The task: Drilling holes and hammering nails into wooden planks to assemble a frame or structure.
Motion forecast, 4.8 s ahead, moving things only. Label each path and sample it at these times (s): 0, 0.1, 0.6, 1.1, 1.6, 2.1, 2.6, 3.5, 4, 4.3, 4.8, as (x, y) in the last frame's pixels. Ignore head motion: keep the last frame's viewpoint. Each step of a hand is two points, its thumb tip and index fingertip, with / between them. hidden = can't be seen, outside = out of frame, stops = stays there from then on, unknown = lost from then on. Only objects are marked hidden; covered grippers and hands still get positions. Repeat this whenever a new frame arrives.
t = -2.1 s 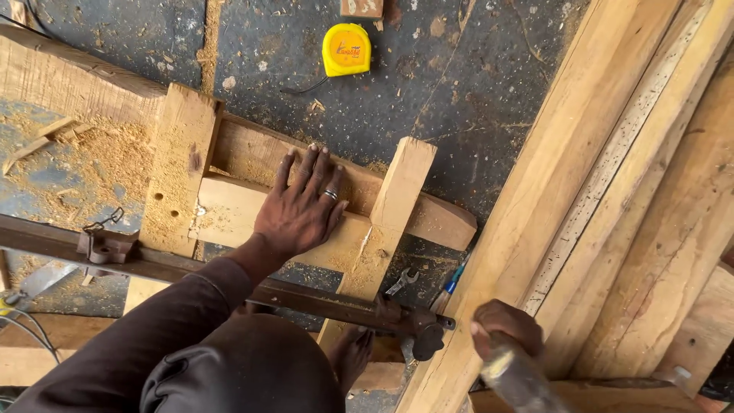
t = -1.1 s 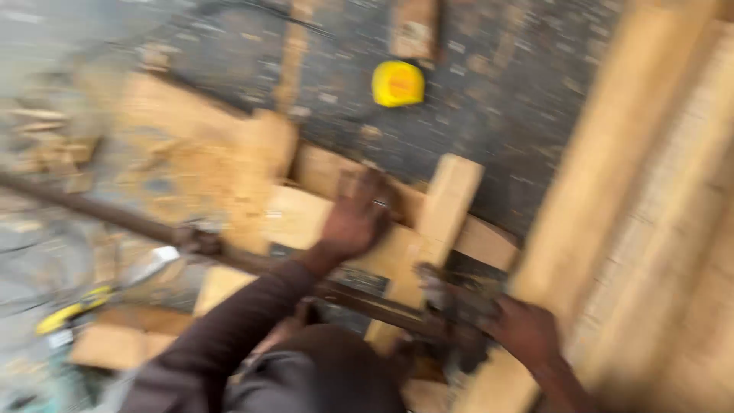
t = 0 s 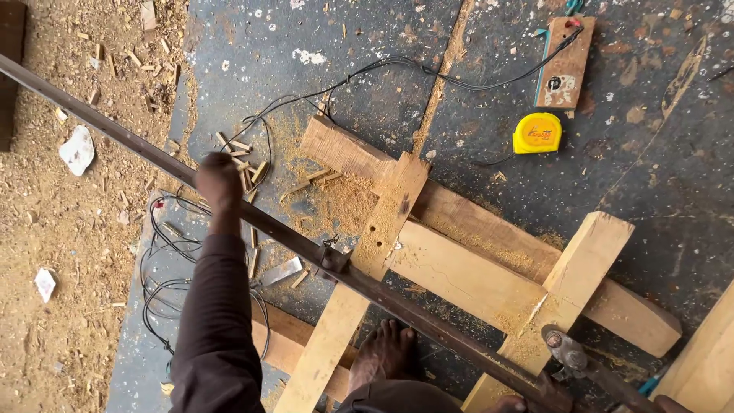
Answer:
ball-peen hammer with wooden handle: hidden hidden hidden (615, 387) (611, 396) (611, 391) (611, 392) (458, 275) (416, 278) (414, 273) (414, 267)
left hand: (230, 166)/(238, 164) (220, 164)/(225, 158) (249, 178)/(257, 166) (251, 176)/(262, 166) (278, 176)/(270, 173) (374, 260)/(371, 250) (380, 260)/(381, 249) (379, 256)/(377, 243) (371, 259)/(365, 246) (373, 259)/(365, 235) (332, 296)/(316, 282)

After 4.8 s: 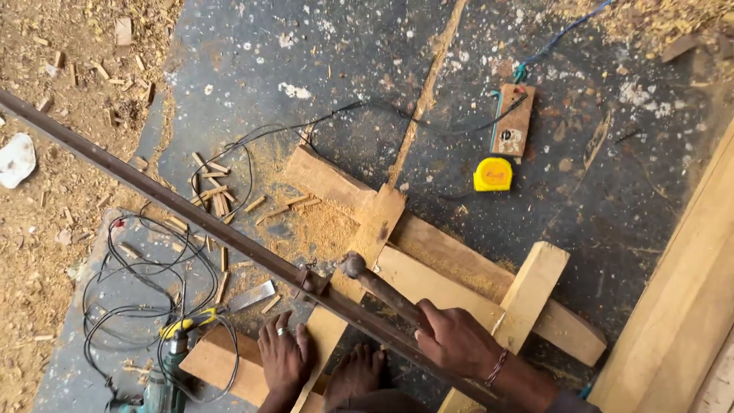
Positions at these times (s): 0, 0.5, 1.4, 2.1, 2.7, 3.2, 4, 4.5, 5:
ball-peen hammer with wooden handle: (385, 291) (388, 298) (384, 289) (382, 288) (402, 268) (605, 252) (646, 342) (624, 336) (607, 358)
left hand: (302, 324)/(287, 310) (301, 322)/(300, 320) (299, 326)/(299, 322) (297, 321)/(297, 323) (292, 325)/(293, 321) (239, 229)/(231, 229) (270, 193)/(259, 202) (341, 265)/(345, 258) (341, 273)/(343, 267)
right hand: (425, 336)/(427, 314) (427, 327)/(427, 309) (414, 332)/(414, 313) (412, 325)/(413, 306) (445, 315)/(447, 298) (614, 313)/(623, 305) outside/(658, 407) outside/(646, 408) outside

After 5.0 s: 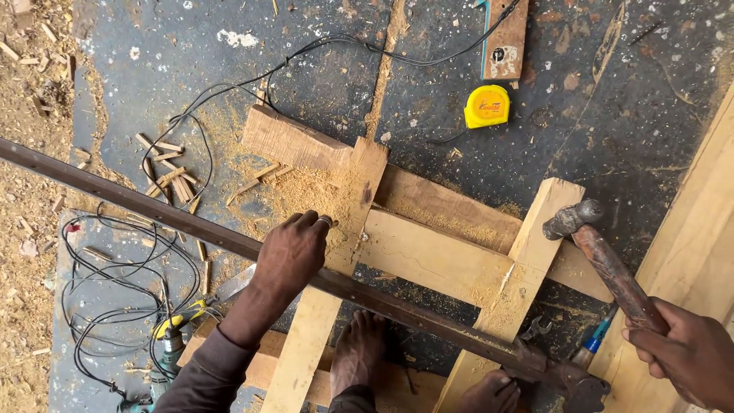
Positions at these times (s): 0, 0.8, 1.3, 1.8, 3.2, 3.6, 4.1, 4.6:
ball-peen hammer with wooden handle: (606, 264) (570, 252) (407, 246) (364, 254) (355, 246) (362, 242) (368, 241) (360, 258)
small wooden dowel peg: (333, 224) (332, 224) (323, 225) hidden (324, 207) (329, 203) hidden hidden
left hand: (320, 233)/(322, 226) (333, 226)/(326, 220) (329, 231)/(321, 226) (324, 233)/(317, 233) (309, 223)/(312, 217) (334, 226)/(330, 227) (329, 223)/(323, 208) (258, 239)/(254, 224)
right hand: (627, 328)/(633, 325) (597, 337)/(593, 323) (468, 295)/(469, 288) (419, 287)/(420, 269) (416, 285)/(417, 261) (419, 281)/(421, 256) (421, 274)/(424, 254) (426, 288)/(425, 271)

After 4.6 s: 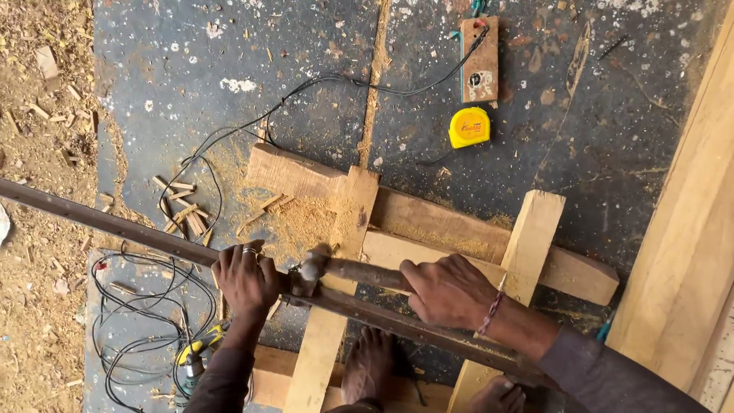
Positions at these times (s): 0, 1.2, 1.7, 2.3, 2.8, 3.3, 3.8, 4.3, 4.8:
ball-peen hammer with wooden handle: (358, 272) (358, 283) (365, 345) (373, 286) (418, 294) (428, 282) (471, 284) (511, 258) (504, 242)
left hand: (260, 257)/(257, 242) (270, 247)/(270, 244) (272, 250)/(273, 251) (275, 240)/(273, 236) (301, 256)/(294, 262) (306, 258)/(299, 270) (307, 265)/(300, 275) (314, 260)/(307, 282) (312, 271)/(308, 287)
right hand: (423, 298)/(422, 281) (423, 289)/(419, 273) (417, 316)/(413, 301) (435, 291)/(434, 273) (461, 279)/(442, 259) (460, 239)/(446, 238) (504, 289)/(474, 268) (506, 259)/(499, 233) (526, 252)/(518, 223)

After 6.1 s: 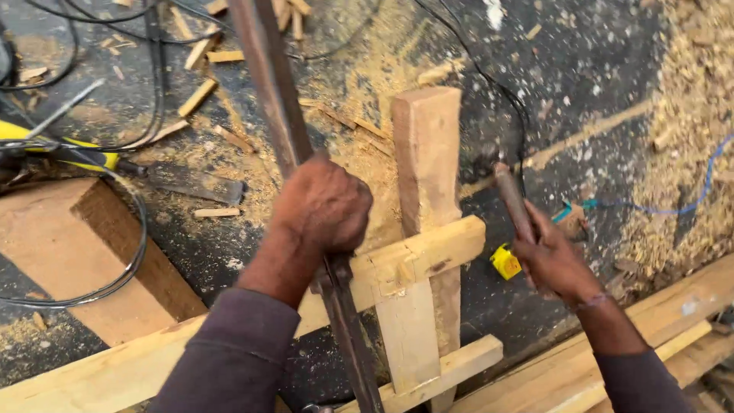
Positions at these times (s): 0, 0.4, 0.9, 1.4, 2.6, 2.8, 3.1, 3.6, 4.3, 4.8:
ball-peen hammer with wooden handle: (512, 201) (544, 339) (426, 298) (435, 353) (460, 346) (450, 337) (439, 300) (438, 327) (465, 301) (463, 292)
left hand: (364, 208)/(338, 213) (388, 239)/(367, 244) (362, 226)/(337, 239) (363, 227)/(339, 245) (369, 238)/(339, 253) (365, 243)/(338, 255) (359, 236)/(346, 230) (410, 222)/(383, 224) (410, 263)/(386, 239) (386, 255)/(382, 242)
right hand: (512, 251)/(528, 207) (484, 364)/(492, 325) (439, 332)/(447, 317) (445, 357)/(444, 334) (447, 345)/(451, 332) (433, 329)/(437, 311) (446, 335)/(453, 341) (447, 360)/(433, 345) (455, 348)/(444, 333) (451, 329)/(448, 327)

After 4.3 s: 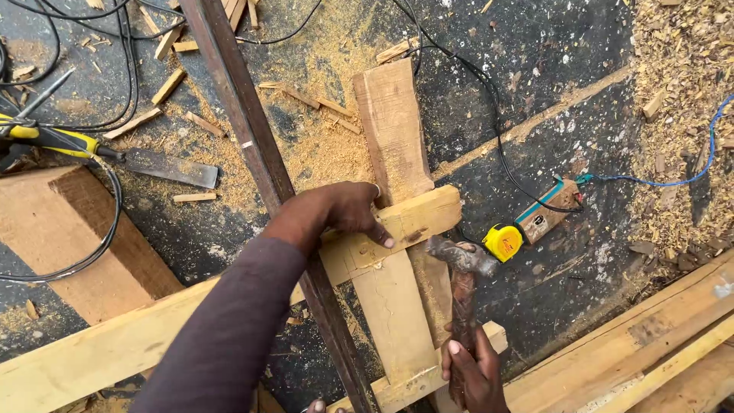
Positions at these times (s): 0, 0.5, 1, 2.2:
ball-peen hammer with wooden handle: (462, 293) (465, 288) (447, 274) (448, 280)
left hand: (391, 249)/(373, 234) (369, 246)/(365, 234) (364, 250)/(351, 239) outside
right hand: (456, 340)/(445, 329) (456, 326)/(454, 326) (448, 316)/(460, 301) (457, 303)/(476, 277)

